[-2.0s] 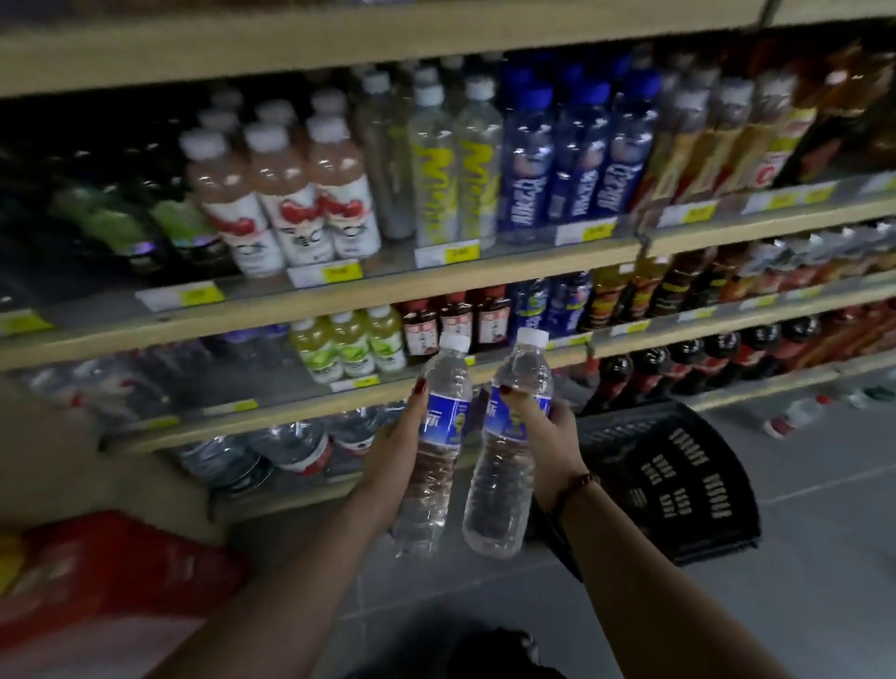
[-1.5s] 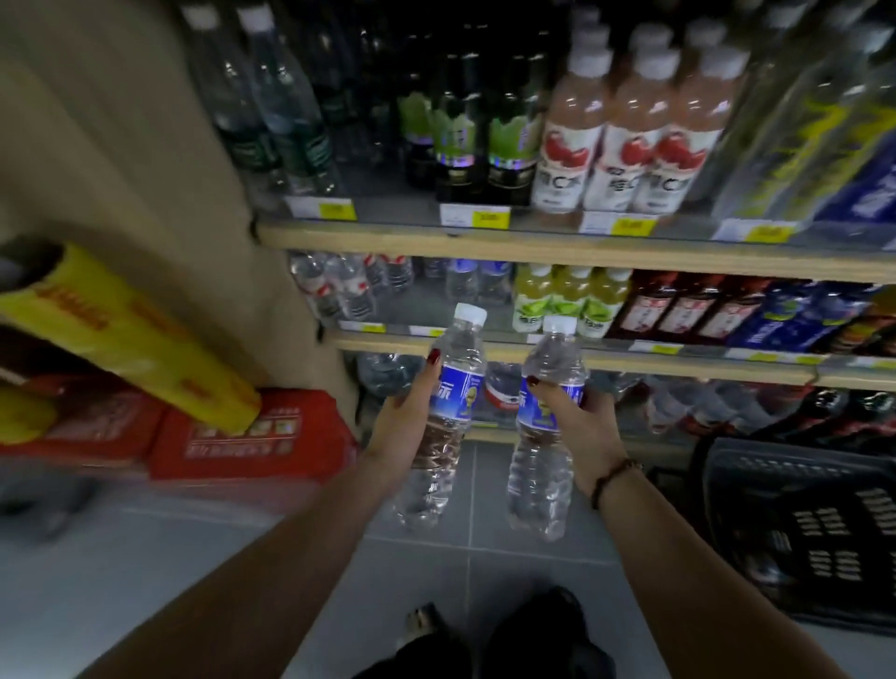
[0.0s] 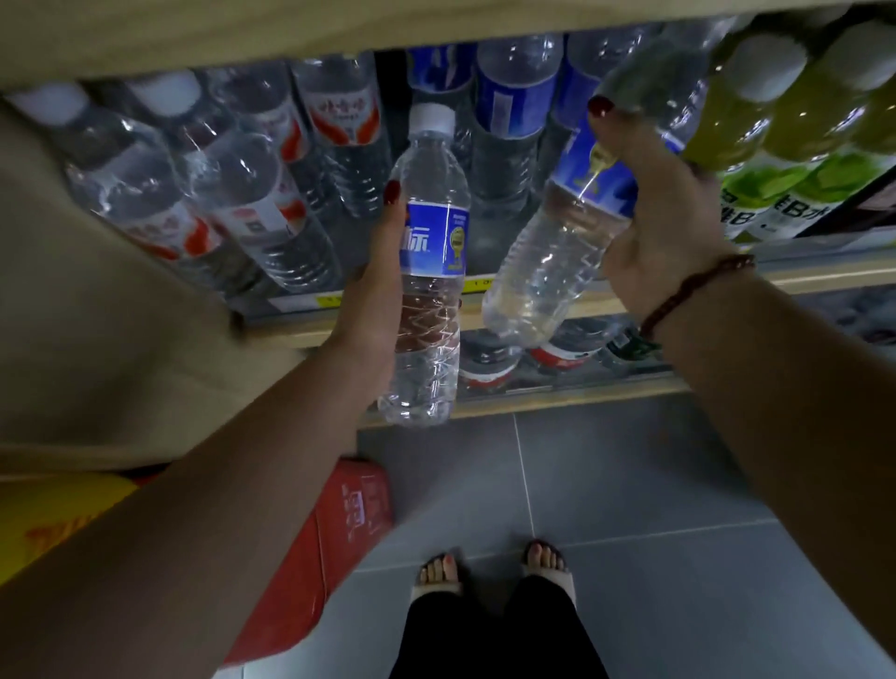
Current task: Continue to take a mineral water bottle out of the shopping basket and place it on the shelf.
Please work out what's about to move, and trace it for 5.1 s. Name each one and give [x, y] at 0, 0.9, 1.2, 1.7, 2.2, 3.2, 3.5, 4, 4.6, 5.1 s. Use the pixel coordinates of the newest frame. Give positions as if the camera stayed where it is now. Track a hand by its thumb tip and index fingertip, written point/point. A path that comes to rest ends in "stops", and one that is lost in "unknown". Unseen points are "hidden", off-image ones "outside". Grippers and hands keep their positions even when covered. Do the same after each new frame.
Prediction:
blue-label water bottle with white cap: [426, 269] [397, 312] [401, 328] [412, 330] [437, 307] [547, 150] [545, 170] [526, 179] [538, 180] [538, 180]
blue-label water bottle with white cap: [588, 203] [576, 168] [569, 171] [592, 172] [614, 175] stops
left hand: [410, 192]/[449, 248] [386, 222]/[443, 289] [391, 236]/[446, 304] [400, 250]/[449, 306] [410, 225]/[460, 285] [581, 147]/[537, 103] [575, 187]/[526, 133] [545, 223]/[505, 183] [537, 244]/[490, 208] [745, 383]/[750, 248]
right hand: [578, 120]/[591, 117] [528, 151]/[612, 105] [518, 197]/[603, 161] [538, 233]/[602, 207] [568, 250]/[620, 220] [600, 274]/[625, 273] [600, 275]/[626, 276] [600, 274]/[621, 271] [586, 297]/[610, 246] outside

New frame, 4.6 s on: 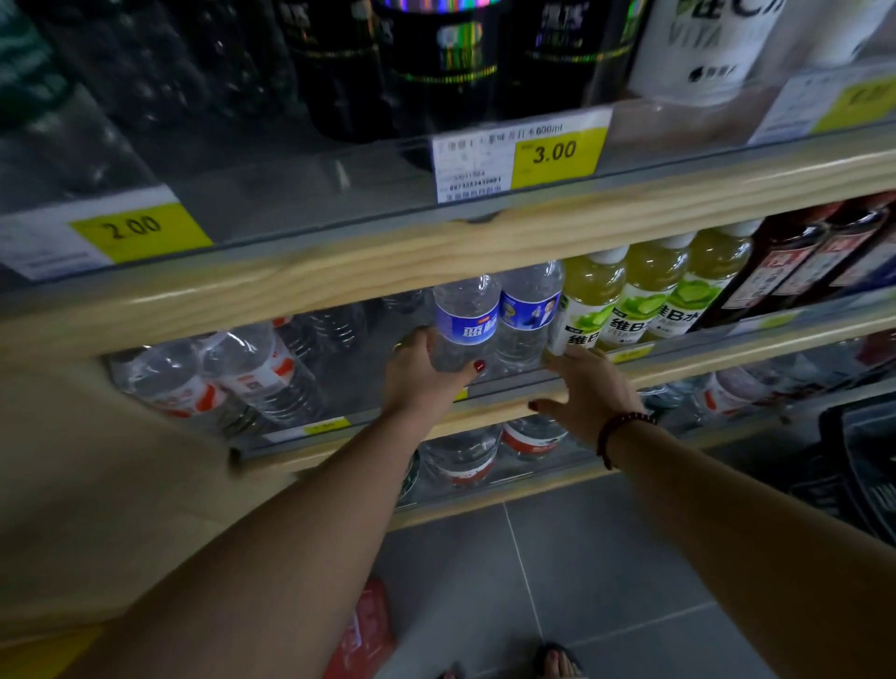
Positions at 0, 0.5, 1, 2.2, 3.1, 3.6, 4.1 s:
red-label water bottle with red cap: hidden hidden hidden [770, 509] [770, 509] [788, 512] [792, 512]
left hand: [480, 363]/[442, 336] [610, 476]/[599, 378] outside outside outside/[888, 456] [829, 510]/[810, 482] [834, 511]/[827, 494]
right hand: [528, 399]/[541, 355] [779, 574]/[796, 450] outside outside outside unknown

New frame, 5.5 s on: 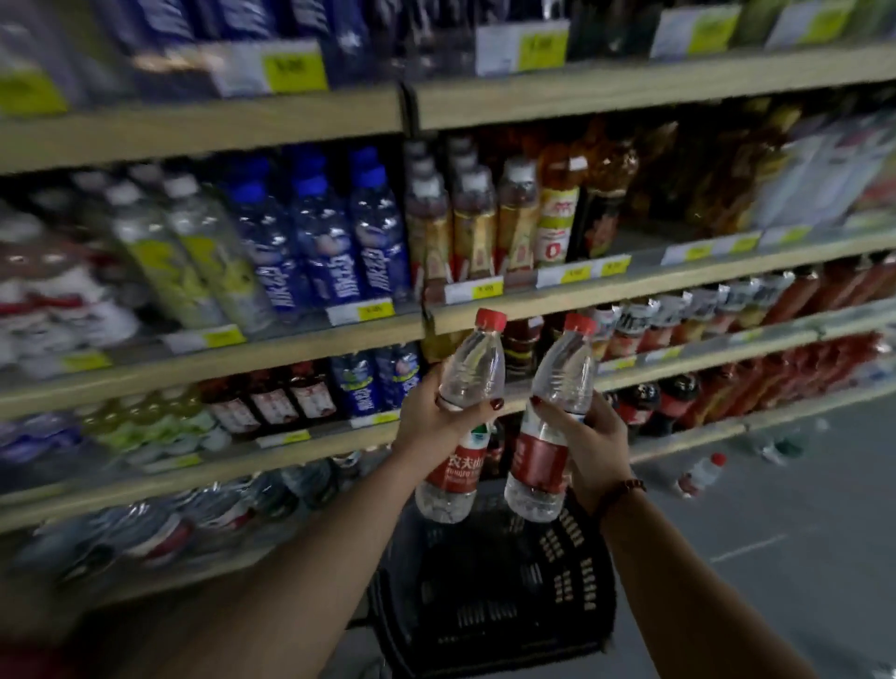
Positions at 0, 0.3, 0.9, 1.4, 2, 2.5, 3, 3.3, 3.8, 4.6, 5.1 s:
red-label water bottle with red cap: [463, 417] [297, 438] outside outside outside outside outside outside outside outside outside
red-label water bottle with red cap: [552, 417] [432, 413] outside outside outside outside outside outside outside outside outside
left hand: [490, 401]/[469, 368] [324, 412]/[298, 377] outside outside outside unknown
right hand: [531, 407]/[544, 384] [402, 410]/[410, 379] outside outside outside outside outside outside outside outside outside

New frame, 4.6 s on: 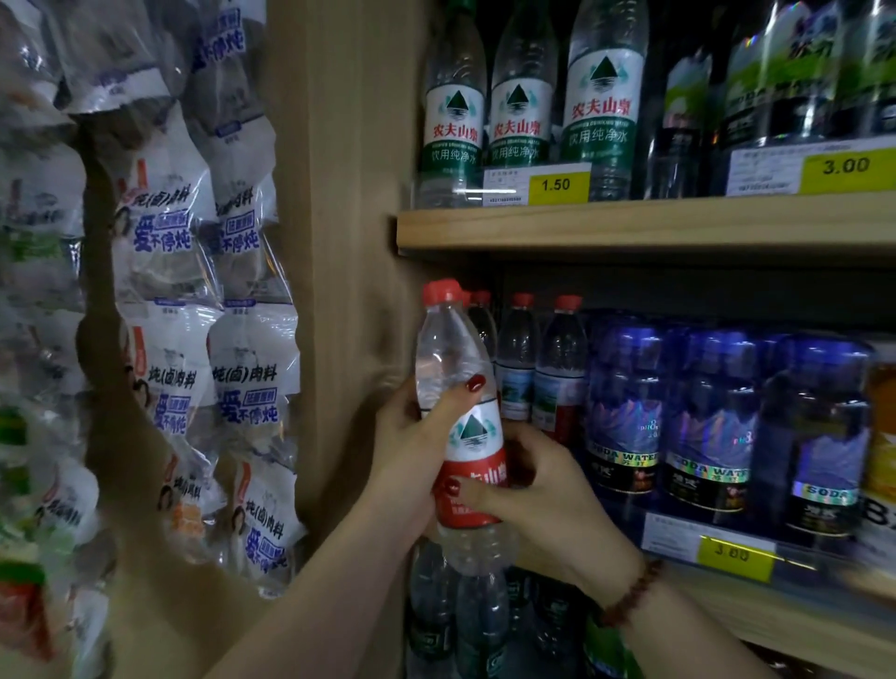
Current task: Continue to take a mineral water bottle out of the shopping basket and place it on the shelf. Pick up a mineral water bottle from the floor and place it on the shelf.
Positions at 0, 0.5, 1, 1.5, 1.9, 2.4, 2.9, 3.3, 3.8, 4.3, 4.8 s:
red-label water bottle with red cap: [462, 427] [515, 380] [509, 372] [504, 387] [503, 390] [507, 386] [507, 386] hidden hidden hidden hidden
left hand: [488, 395]/[463, 378] [461, 432]/[469, 425] [469, 483]/[451, 469] [469, 485]/[450, 471] [471, 488]/[451, 472] [468, 489]/[461, 465] outside unknown
right hand: [445, 497]/[464, 428] [495, 420]/[503, 389] [483, 412]/[506, 381] [479, 443]/[502, 407] [477, 451]/[493, 415] [493, 463]/[516, 425] outside unknown

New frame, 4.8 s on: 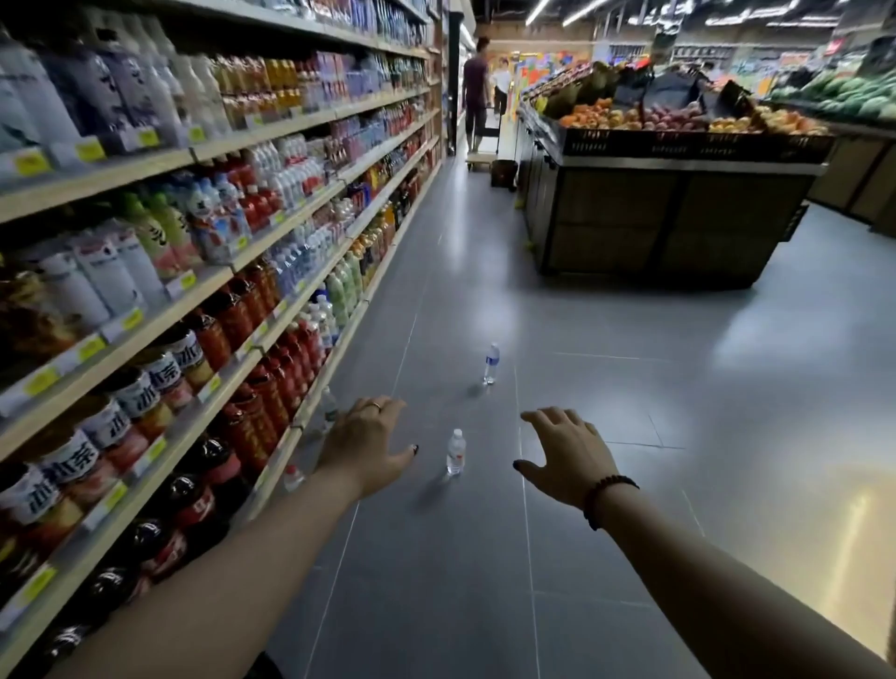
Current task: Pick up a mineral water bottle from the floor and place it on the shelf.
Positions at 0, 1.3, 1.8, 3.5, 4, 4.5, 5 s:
blue-label water bottle with white cap: [491, 364] [491, 364] [491, 364] [487, 362] [460, 367] [476, 419] [493, 473]
left hand: [417, 442]/[404, 398] [499, 282]/[485, 272] [480, 271]/[464, 267] [490, 365]/[476, 371] [455, 349]/[443, 364] unknown
right hand: [510, 456]/[520, 407] [542, 274]/[543, 260] [527, 270]/[525, 259] [484, 355]/[479, 353] [451, 348]/[447, 357] [446, 412]/[447, 414] [471, 436]/[448, 442]

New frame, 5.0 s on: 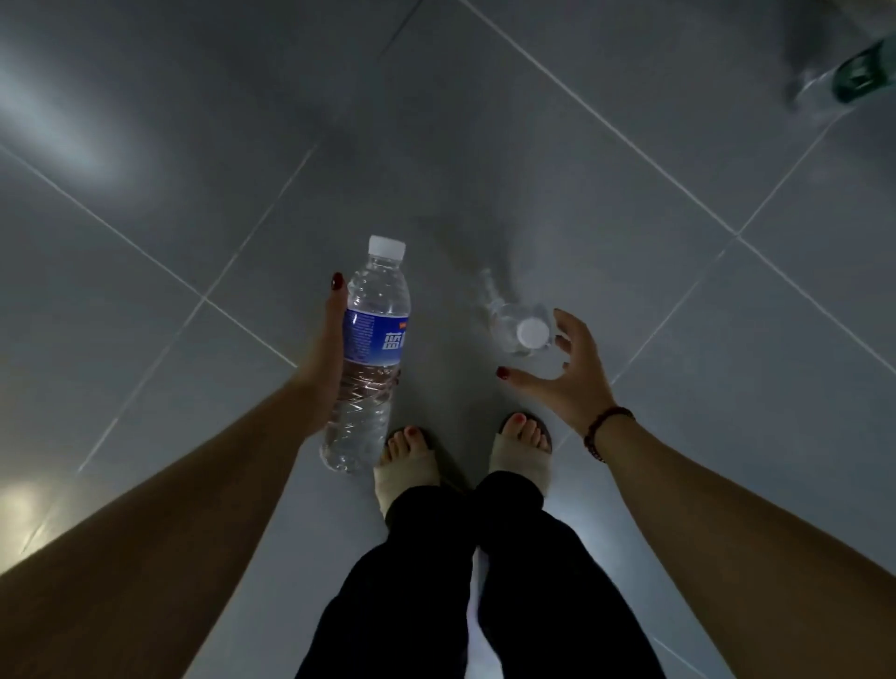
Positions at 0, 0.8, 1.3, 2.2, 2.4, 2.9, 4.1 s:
blue-label water bottle with white cap: [367, 357] [209, 255] hidden hidden hidden hidden hidden
water bottle with red-and-white label and white cap: [515, 322] [573, 207] hidden hidden hidden hidden hidden
left hand: [341, 276]/[400, 324] [1, 6]/[248, 167] unknown
right hand: [498, 371]/[547, 315] [521, 240]/[552, 144] unknown

